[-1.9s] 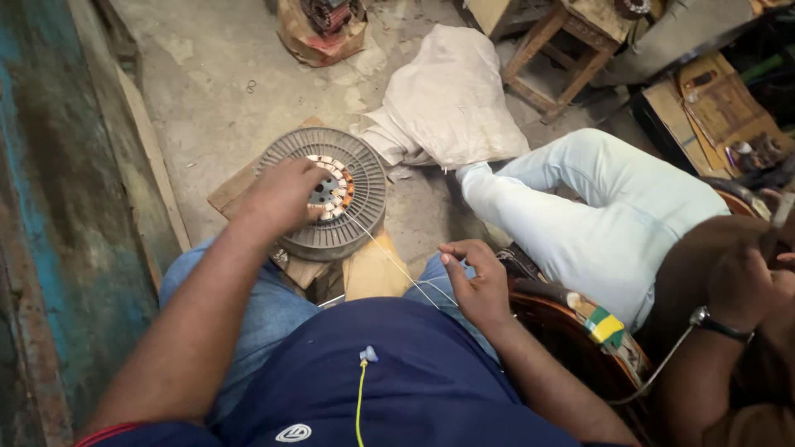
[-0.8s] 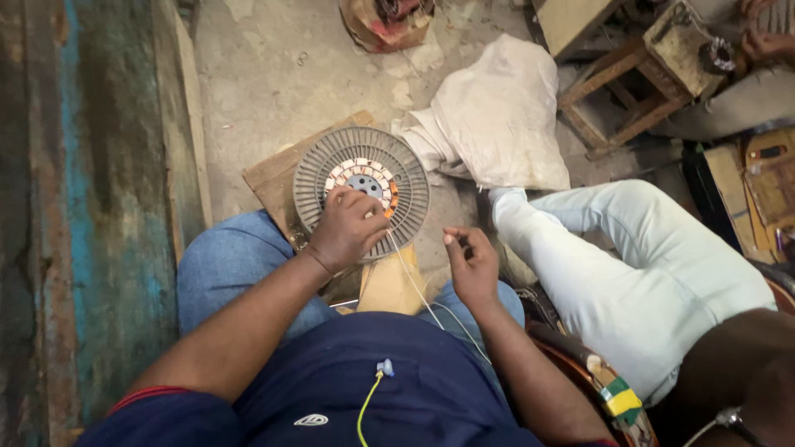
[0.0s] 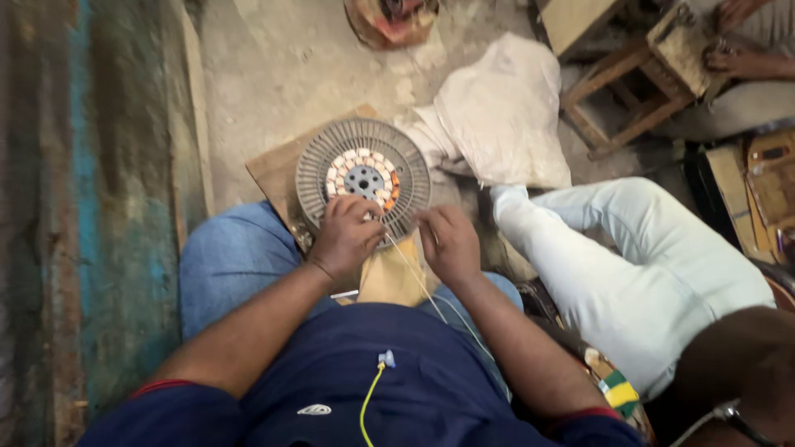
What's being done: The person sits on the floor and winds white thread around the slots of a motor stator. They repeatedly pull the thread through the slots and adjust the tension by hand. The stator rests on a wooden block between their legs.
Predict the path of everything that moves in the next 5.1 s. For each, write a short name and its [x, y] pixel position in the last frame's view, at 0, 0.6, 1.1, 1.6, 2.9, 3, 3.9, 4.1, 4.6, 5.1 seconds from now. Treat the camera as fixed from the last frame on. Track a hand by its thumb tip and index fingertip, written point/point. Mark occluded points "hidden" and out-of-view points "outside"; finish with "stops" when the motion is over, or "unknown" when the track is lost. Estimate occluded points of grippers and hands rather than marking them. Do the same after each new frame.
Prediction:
white thread: [416, 276] [411, 267] [413, 269] [414, 271] [417, 273] [418, 273] [434, 281] [441, 288] [453, 295] [442, 296]
left hand: [380, 238]/[380, 233] [380, 229]/[381, 223] [382, 229]/[376, 223] [380, 231]/[376, 225] [383, 229]/[376, 224] [383, 229]/[377, 224] [394, 239]/[393, 230] [399, 242]/[397, 235] [395, 248]/[395, 232] [427, 235]/[431, 226]
right hand: [420, 223]/[418, 216] [410, 202]/[402, 188] [412, 214]/[397, 198] [403, 201]/[393, 186] [409, 203]/[397, 186] [411, 207]/[398, 188] [423, 219]/[423, 211] [432, 226]/[432, 218] [442, 221]/[440, 208] [463, 243]/[466, 231]

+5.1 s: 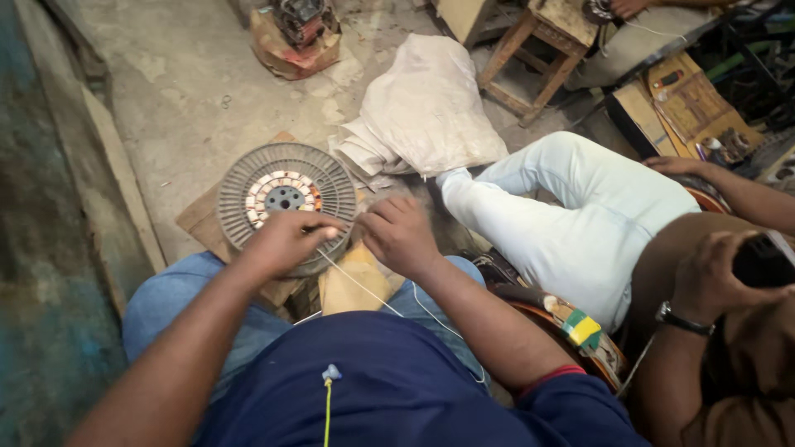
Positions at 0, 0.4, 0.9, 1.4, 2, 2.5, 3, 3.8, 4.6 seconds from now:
white thread: [360, 286] [350, 291] [345, 292] [348, 295] [349, 285] [337, 274] [338, 277] [347, 270] [323, 194]
left hand: [333, 233]/[338, 224] [338, 246]/[342, 237] [319, 236]/[319, 230] [297, 242]/[302, 219] [297, 248]/[305, 243] [294, 245]/[298, 241] [296, 245]/[298, 240] [300, 234]/[296, 231] [300, 217]/[297, 209]
right hand: [363, 231]/[359, 218] [357, 235]/[351, 226] [352, 240]/[351, 235] [361, 232]/[359, 227] [343, 218]/[340, 212] [310, 215]/[299, 206] [312, 216]/[299, 208] [301, 207]/[291, 206] [310, 244]/[309, 233]

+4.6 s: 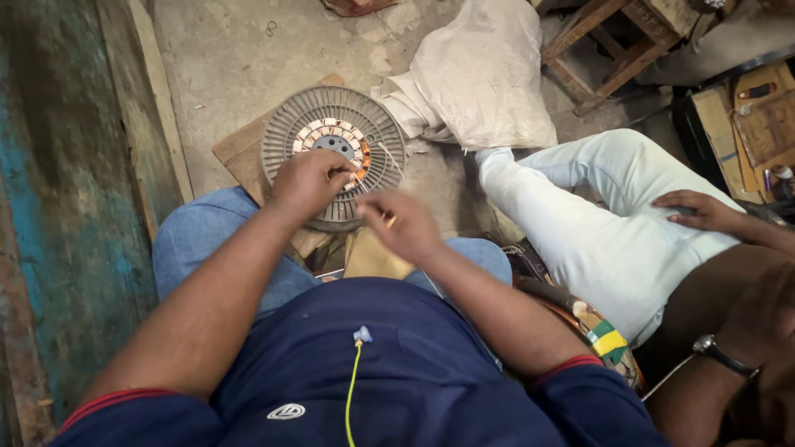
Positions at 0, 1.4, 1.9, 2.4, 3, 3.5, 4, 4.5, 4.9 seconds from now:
white thread: [385, 155] [382, 188] [403, 226] [409, 233] [402, 241] [391, 229] [334, 131] [344, 152] [341, 212]
left hand: [356, 176]/[354, 166] [373, 159]/[365, 154] [361, 137]/[361, 135] [309, 73]/[319, 61] [272, 61]/[276, 49] [269, 57]/[273, 44] [324, 91]/[336, 77] [333, 87]/[339, 75] [272, 139]/[259, 104]
right hand: [363, 207]/[363, 195] [383, 225]/[397, 231] [433, 287]/[445, 292] [531, 361]/[544, 371] [552, 427]/[560, 433] [527, 385]/[533, 365] [349, 211]/[348, 178] [345, 210]/[346, 203] [342, 179]/[343, 180]

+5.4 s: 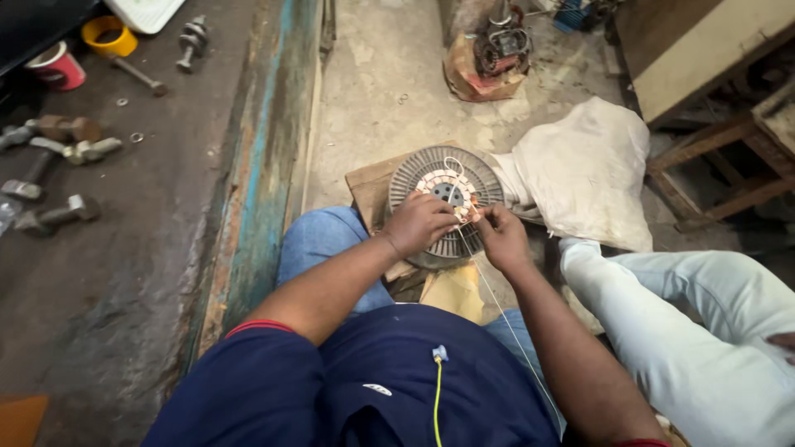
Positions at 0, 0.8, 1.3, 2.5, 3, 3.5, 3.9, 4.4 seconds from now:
white thread: [476, 264] [483, 276] [486, 271] [478, 263] [486, 258] [470, 207] [488, 260] [578, 358]
left hand: [455, 229]/[459, 221] [451, 229]/[456, 223] [455, 228]/[453, 223] [455, 225]/[447, 215] [459, 221]/[458, 209] [473, 227]/[474, 218] [474, 236]/[475, 226] [469, 236]/[468, 227]
right hand: [472, 213]/[474, 214] [475, 216]/[478, 216] [470, 232]/[471, 232] [459, 200]/[460, 191] [457, 187]/[456, 173] [478, 238]/[493, 216] [502, 286]/[495, 284] outside

